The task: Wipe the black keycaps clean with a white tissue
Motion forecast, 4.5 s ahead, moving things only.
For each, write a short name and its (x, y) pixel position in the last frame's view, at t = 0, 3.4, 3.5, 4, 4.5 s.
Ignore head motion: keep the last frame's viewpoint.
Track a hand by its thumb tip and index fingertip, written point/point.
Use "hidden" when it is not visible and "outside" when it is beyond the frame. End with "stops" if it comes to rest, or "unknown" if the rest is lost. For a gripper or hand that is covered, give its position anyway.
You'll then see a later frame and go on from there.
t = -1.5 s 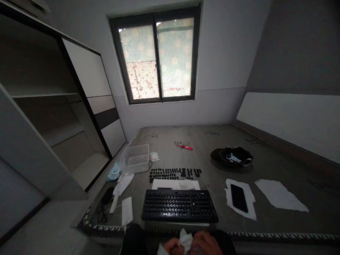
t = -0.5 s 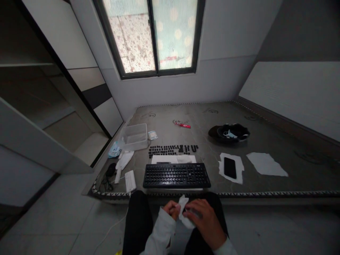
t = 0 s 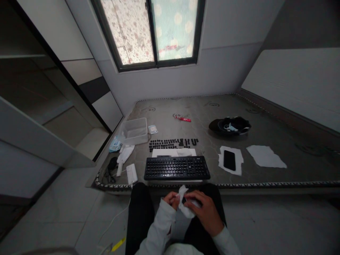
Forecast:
white tissue: (184, 202) (177, 201) stops
black keycap: (184, 200) (205, 170) stops
left hand: (179, 196)/(180, 199) (170, 196)/(169, 198) stops
right hand: (185, 203)/(184, 199) (204, 169)/(205, 170) stops

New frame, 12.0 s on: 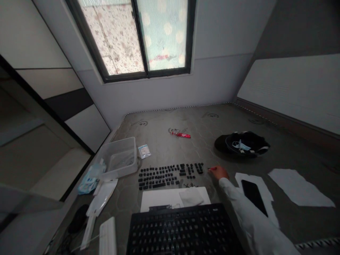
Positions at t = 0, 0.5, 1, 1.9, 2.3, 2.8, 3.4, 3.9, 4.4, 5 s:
black keycap: (208, 171) outside hidden hidden hidden hidden hidden hidden hidden outside
right hand: (210, 170)/(211, 171) outside unknown

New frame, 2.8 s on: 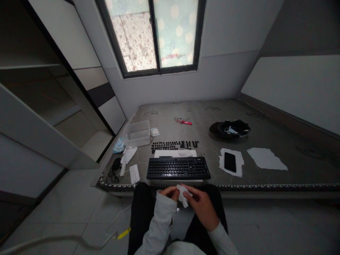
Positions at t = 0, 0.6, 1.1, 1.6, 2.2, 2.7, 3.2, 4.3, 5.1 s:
black keycap: hidden hidden hidden (184, 189) (183, 192) (183, 192) (201, 175) (203, 167) (202, 167)
left hand: (181, 190)/(181, 189) (182, 191)/(183, 191) (184, 195)/(183, 189) (180, 191)/(179, 187) (180, 190)/(182, 190) (179, 190)/(182, 191) (175, 190)/(176, 192) (172, 191)/(173, 194) (172, 191)/(173, 194)
right hand: (184, 193)/(180, 186) (186, 191)/(182, 191) (187, 190)/(183, 192) (186, 196)/(184, 189) (184, 194)/(183, 189) (184, 194)/(184, 192) (201, 176)/(202, 175) (203, 167)/(203, 167) (203, 167)/(202, 167)

